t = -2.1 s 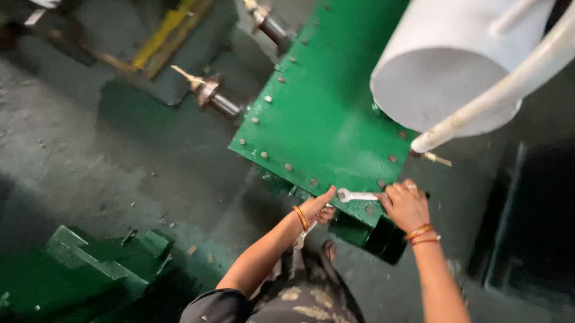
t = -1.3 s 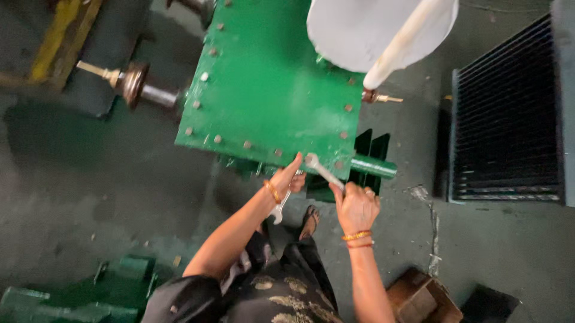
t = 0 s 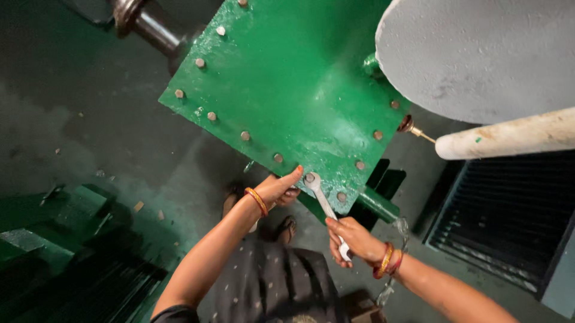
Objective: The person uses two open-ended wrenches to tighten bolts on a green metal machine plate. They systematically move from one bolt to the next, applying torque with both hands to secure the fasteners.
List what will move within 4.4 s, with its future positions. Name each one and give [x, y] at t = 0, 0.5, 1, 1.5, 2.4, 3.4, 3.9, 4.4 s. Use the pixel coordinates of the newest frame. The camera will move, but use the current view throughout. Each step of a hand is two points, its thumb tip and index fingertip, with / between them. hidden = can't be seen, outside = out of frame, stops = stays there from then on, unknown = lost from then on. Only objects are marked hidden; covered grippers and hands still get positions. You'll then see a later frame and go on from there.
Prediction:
large silver open-ended wrench: [330, 215] [324, 211] [315, 223] [303, 215] [323, 146] [313, 140] [319, 146] [319, 149]
small silver open-ended wrench: hidden hidden hidden hidden [281, 189] [275, 187] [268, 190] [299, 192]
left hand: [300, 168]/[287, 189] [308, 168]/[304, 187] [319, 181]/[311, 200] [324, 182]/[322, 196] [285, 169]/[287, 161] [280, 167]/[284, 163] [274, 165]/[282, 160] [285, 161]/[283, 161]
right hand: [332, 217]/[342, 241] [334, 201]/[324, 219] [316, 223]/[299, 244] [304, 216]/[286, 234] [320, 148]/[331, 145] [311, 147]/[324, 138] [323, 156]/[324, 143] [321, 158]/[325, 147]

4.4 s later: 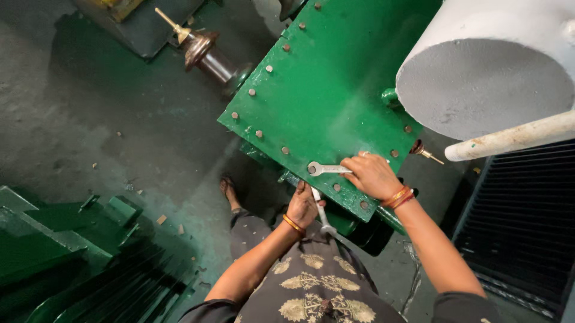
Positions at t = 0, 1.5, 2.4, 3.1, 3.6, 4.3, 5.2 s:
large silver open-ended wrench: [341, 170] [348, 176] [340, 144] [344, 161] [347, 172] [378, 189] outside
small silver open-ended wrench: [321, 208] [303, 205] [304, 199] [300, 209] [303, 203] [297, 203] [292, 205]
left hand: [309, 180]/[306, 180] [293, 183]/[301, 180] [298, 170]/[308, 166] [277, 170]/[294, 181] [283, 169]/[295, 175] [280, 168]/[292, 171] [270, 171]/[285, 172]
right hand: [343, 177]/[346, 167] [367, 194]/[369, 170] [349, 124]/[350, 114] [228, 161]/[231, 159] [356, 184]/[372, 177] [377, 251]/[367, 242] outside

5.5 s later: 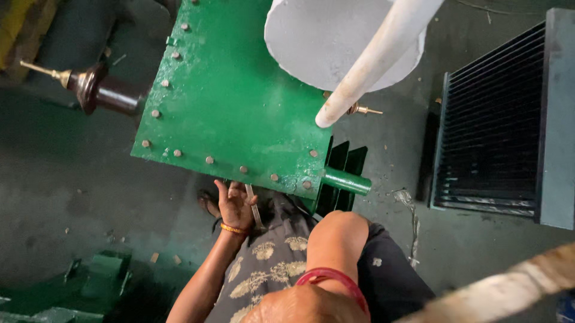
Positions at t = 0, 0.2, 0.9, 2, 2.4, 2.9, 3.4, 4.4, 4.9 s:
large silver open-ended wrench: [467, 303] [506, 308] [216, 242] [268, 146] [277, 156] [287, 142] [271, 149] [289, 152] [275, 150]
small silver open-ended wrench: [254, 206] [254, 207] [258, 205] [261, 209] [264, 202] [255, 194] [257, 196] [261, 200] hidden
left hand: [216, 183]/[240, 175] [212, 183]/[236, 181] [214, 183]/[240, 180] [253, 159]/[256, 162] [251, 151]/[256, 165] [238, 165]/[257, 171] [254, 160]/[254, 159] [239, 164]/[255, 170] [260, 160]/[260, 160]
right hand: outside outside [251, 297]/[249, 284] [264, 145]/[274, 139] [283, 156]/[299, 156] [285, 143]/[310, 136] [267, 145]/[286, 133] [291, 152]/[316, 149] [275, 147]/[290, 135]

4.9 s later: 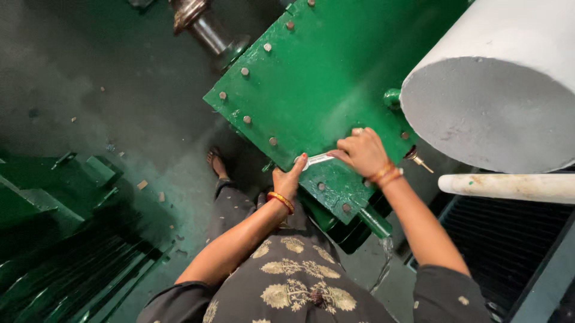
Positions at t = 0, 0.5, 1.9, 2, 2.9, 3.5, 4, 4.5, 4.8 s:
large silver open-ended wrench: [325, 157] [324, 148] [308, 200] [305, 200] [291, 225] [391, 221] [337, 227] [284, 177] [341, 194]
small silver open-ended wrench: hidden hidden [290, 207] [291, 207] [266, 196] [250, 189] [236, 167] [241, 167] [252, 181]
left hand: [303, 156]/[301, 155] [299, 141]/[297, 140] [291, 157]/[298, 176] [291, 158]/[299, 177] [271, 191]/[301, 204] [248, 171]/[259, 170] [242, 152]/[253, 153] [259, 155]/[263, 155] [262, 174]/[275, 172]
right hand: [328, 155]/[346, 151] [325, 145]/[345, 150] [304, 204]/[302, 214] [301, 204]/[300, 214] [300, 228]/[282, 253] [345, 221]/[334, 216] [305, 214]/[318, 202] [280, 190]/[286, 182] [332, 197]/[332, 192]

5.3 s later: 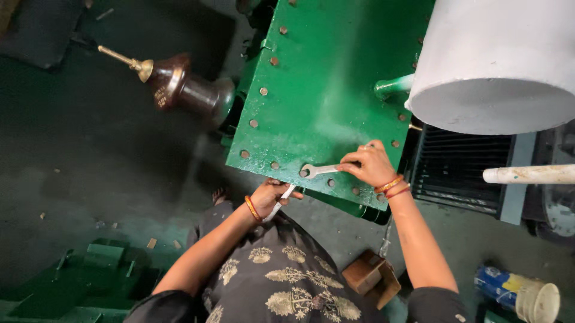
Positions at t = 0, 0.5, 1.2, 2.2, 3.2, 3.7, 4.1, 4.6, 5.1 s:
large silver open-ended wrench: [334, 169] [325, 176] [289, 207] [333, 172] [325, 150] [290, 209] [286, 146] [332, 189] [329, 181]
small silver open-ended wrench: [282, 200] [273, 206] hidden [277, 205] [278, 203] [275, 205] [275, 203] [276, 205] [270, 211]
left hand: [290, 186]/[293, 182] [282, 186]/[284, 183] [292, 178]/[295, 171] [286, 180]/[280, 177] [283, 185]/[289, 184] [265, 164]/[287, 172] [262, 159]/[292, 179] [261, 164]/[292, 173] [259, 164]/[282, 165]
right hand: [339, 168]/[345, 167] [327, 183]/[333, 176] [278, 247]/[274, 241] [343, 179]/[355, 163] [329, 124]/[342, 120] [281, 236]/[279, 226] [257, 118]/[259, 117] [348, 208]/[350, 182] [216, 172]/[218, 169]

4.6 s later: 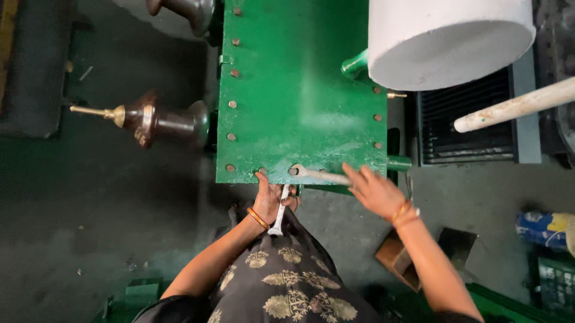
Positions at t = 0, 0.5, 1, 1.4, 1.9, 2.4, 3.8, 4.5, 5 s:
large silver open-ended wrench: [331, 178] [326, 170] [322, 162] [276, 204] [298, 134] [298, 206] [275, 204] [321, 162] [282, 206]
left hand: [256, 172]/[289, 172] [254, 172]/[278, 167] [251, 170]/[282, 168] [254, 175]/[282, 175] [246, 171]/[279, 168] [246, 175]/[277, 177] [254, 180]/[283, 178] [266, 173]/[284, 180] [250, 173]/[282, 174]
right hand: [352, 192]/[346, 166] [212, 191]/[213, 188] [335, 160]/[350, 153] [262, 238]/[264, 235] [296, 103]/[298, 89] [294, 238]/[299, 232] [253, 243]/[244, 240] [333, 157]/[343, 150] [265, 247]/[263, 244]

